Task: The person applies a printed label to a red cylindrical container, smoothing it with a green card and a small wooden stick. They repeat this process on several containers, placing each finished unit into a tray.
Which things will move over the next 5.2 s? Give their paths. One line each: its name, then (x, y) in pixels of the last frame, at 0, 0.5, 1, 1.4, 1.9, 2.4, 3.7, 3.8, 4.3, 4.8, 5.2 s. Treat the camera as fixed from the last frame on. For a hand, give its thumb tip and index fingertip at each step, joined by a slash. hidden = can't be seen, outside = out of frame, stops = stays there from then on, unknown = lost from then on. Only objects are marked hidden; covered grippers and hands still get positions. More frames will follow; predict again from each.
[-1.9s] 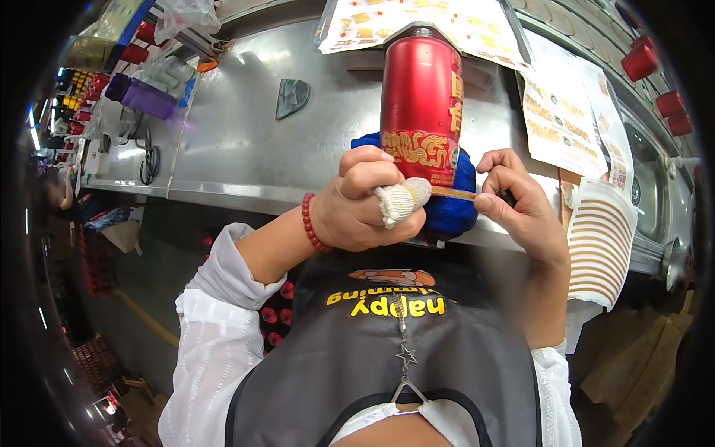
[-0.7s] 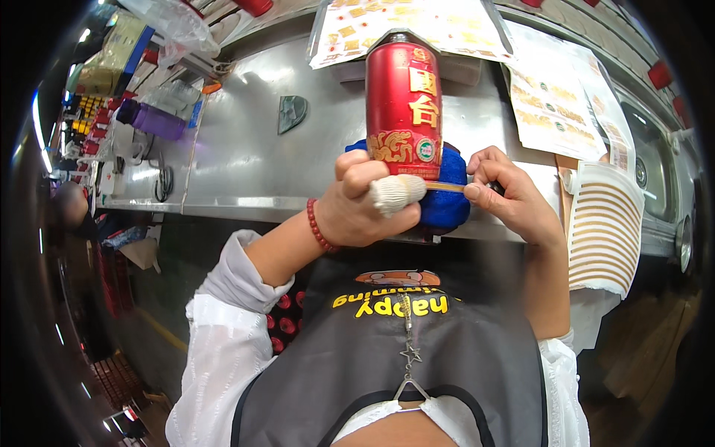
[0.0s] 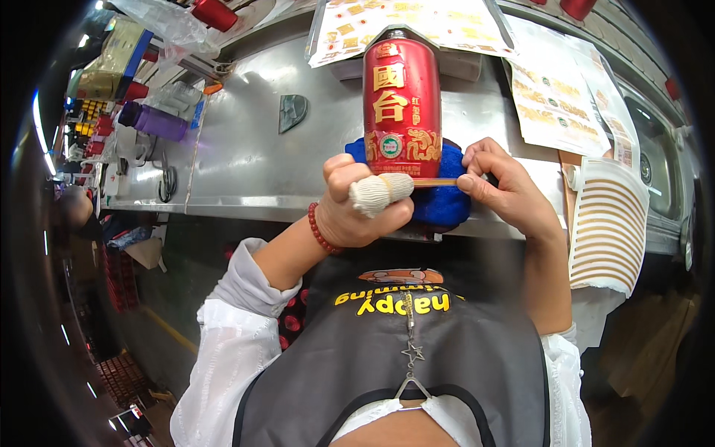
red bottle with gold decoration: (402, 107) (404, 107) (405, 107) (403, 105) (404, 105) (400, 105) (407, 110) (407, 111) (410, 107) (409, 109) (395, 124)
thin gold decal strip: (432, 182) (438, 182) (438, 182) (429, 180) (426, 180) (429, 181) (423, 183) (431, 185) (421, 182) (406, 195) (394, 205)
left hand: (390, 203)/(404, 212) (393, 206)/(404, 211) (392, 206)/(402, 212) (391, 205)/(400, 213) (390, 206)/(401, 211) (397, 205)/(406, 210) (388, 204)/(405, 188) (396, 204)/(416, 192) (384, 206)/(396, 198) (415, 214)/(436, 213) (373, 207)/(346, 154)
right hand: (459, 186)/(478, 189) (461, 187)/(481, 188) (461, 188)/(479, 189) (454, 185)/(472, 187) (447, 182)/(466, 184) (452, 185)/(465, 183) (432, 191)/(450, 185) (432, 192)/(452, 187) (432, 191)/(452, 187) (618, 126)/(608, 104) (623, 110)/(627, 110)

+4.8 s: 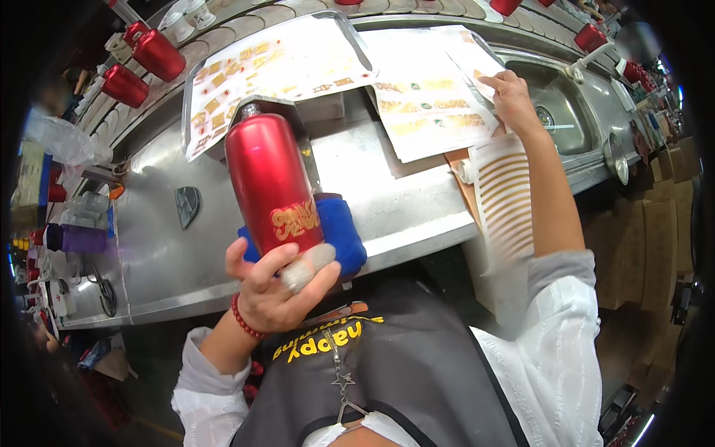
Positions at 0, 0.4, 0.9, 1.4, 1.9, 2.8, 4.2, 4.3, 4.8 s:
gold printed character label: hidden hidden (419, 58) (273, 185) (281, 174) (275, 180) (263, 178) (274, 173) (274, 170)
green scraper card: hidden hidden hidden hidden hidden hidden (247, 166) (293, 230) (279, 212)
left hand: (315, 275)/(330, 269) (277, 283)/(239, 243) (311, 256)/(239, 202) (317, 255)/(244, 194) (268, 188)/(237, 156) (251, 185)/(242, 153) (257, 223)/(230, 173) (298, 265)/(237, 200) (305, 267)/(236, 203)
right hand: (497, 93)/(480, 78) (500, 72)/(505, 70) (424, 51)/(433, 52) (272, 164)/(280, 150) (287, 139)/(278, 122) (300, 202)/(276, 166) (270, 166)/(256, 159) (291, 219)/(271, 211) (296, 210)/(270, 202)

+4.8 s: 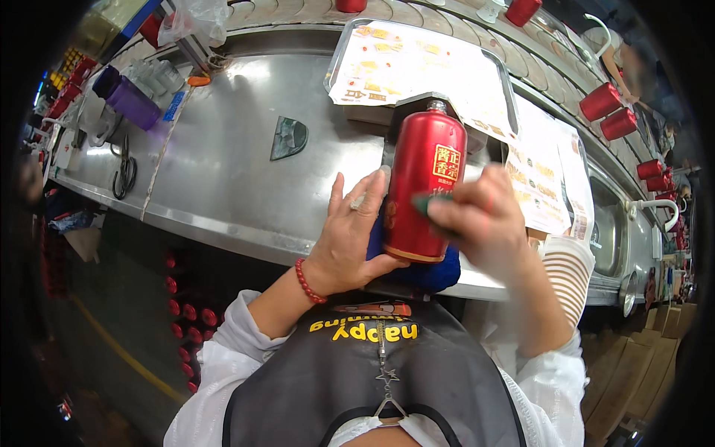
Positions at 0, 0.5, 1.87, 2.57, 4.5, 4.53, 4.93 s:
red bottle with gold decoration: (425, 183) (428, 174) (182, 314) (184, 266) (171, 240) stops
thin gold decal strip: (414, 256) (432, 258) (215, 301) hidden hidden hidden hidden
gold printed character label: (445, 173) (442, 170) (169, 311) hidden hidden hidden hidden
green scraper card: (431, 211) (507, 225) hidden hidden hidden hidden hidden
left hand: (407, 266)/(383, 175) (430, 266)/(458, 227) (113, 350)/(116, 334) (181, 263)/(176, 268) (276, 308)/(271, 302) (277, 318)/(272, 313) (320, 400)/(315, 408)
right hand: (442, 218)/(436, 201) (495, 224)/(503, 212) (500, 10)/(501, 22) (352, 191)/(370, 188) (490, 27)/outside (462, 19)/outside (271, 42)/outside

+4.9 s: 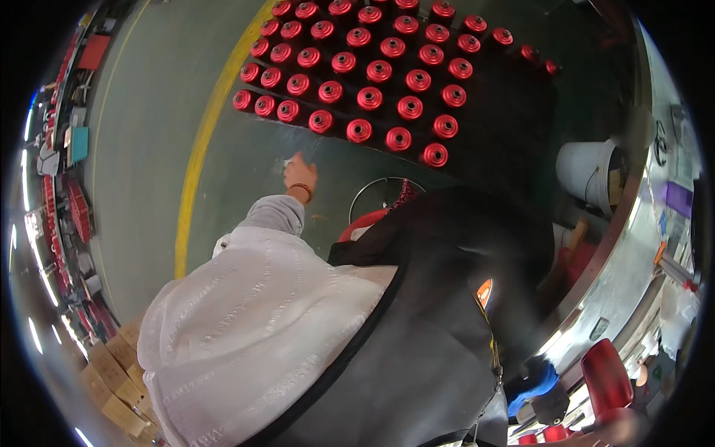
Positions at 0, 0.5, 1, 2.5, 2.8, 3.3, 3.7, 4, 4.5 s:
left hand: (314, 165)/(301, 153) (299, 125)/(278, 108) (380, 156)/(391, 131) (426, 164)/(432, 153) (429, 161)/(430, 155) (442, 141)/(444, 127) (440, 133)/(439, 125) (450, 122)/(447, 109) (452, 105)/(450, 96)
right hand: (621, 414)/(629, 415) (616, 411)/(620, 411) (610, 416)/(610, 416) (626, 397)/(625, 395) (628, 396)/(633, 389) (615, 280)/(632, 270) (601, 261)/(623, 250) (603, 256)/(626, 246) (608, 247)/(632, 239)

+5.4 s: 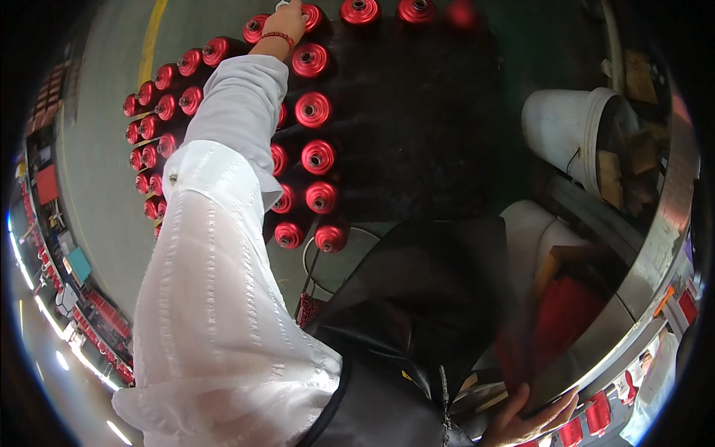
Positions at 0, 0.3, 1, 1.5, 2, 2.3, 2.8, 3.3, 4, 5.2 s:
red bottle with gold decoration: (461, 13) (461, 13) (461, 13) (461, 13) (461, 13) (461, 13) (471, 21) (463, 18) (588, 78) hidden
left hand: (305, 16)/(296, 12) (330, 13)/(323, 4) (351, 5)/(349, 3) (392, 3)/outside (398, 3)/outside outside (456, 12)/outside (447, 13)/outside (454, 281)/(473, 263) outside
right hand: (529, 384)/(574, 383) (524, 379)/(577, 381) (520, 380)/(575, 384) (518, 382)/(572, 386) (518, 384)/(569, 390) (519, 383)/(566, 390) (522, 392)/(534, 392) (525, 388)/(560, 387) (513, 368)/(558, 364) outside

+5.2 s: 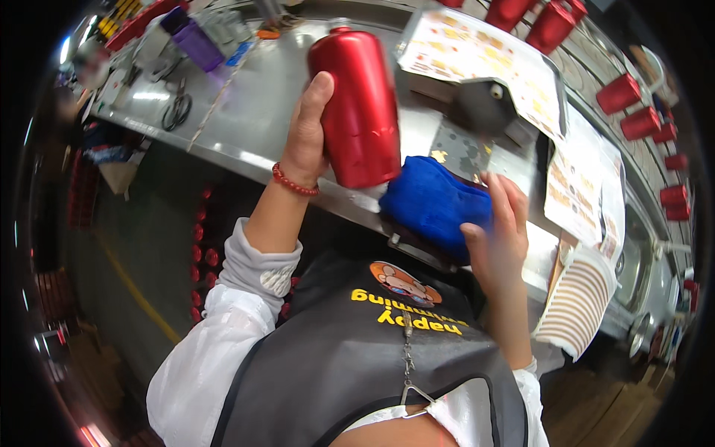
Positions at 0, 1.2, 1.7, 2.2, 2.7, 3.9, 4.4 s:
plain red bottle: (357, 106) (470, 168) (468, 169) (474, 162) (480, 162) (470, 179) (471, 171)
left hand: (333, 76)/(369, 71) (470, 201)/(458, 112) (443, 249)/(470, 150) (453, 233)/(472, 140) (448, 236)/(450, 144) (442, 234)/(447, 151) (448, 233)/(446, 145)
right hand: (462, 222)/(486, 178) (454, 237)/(491, 190) (450, 237)/(479, 196) (462, 233)/(481, 190) (564, 138)/(556, 120) (546, 61)/(548, 57) (558, 53)/(562, 52)

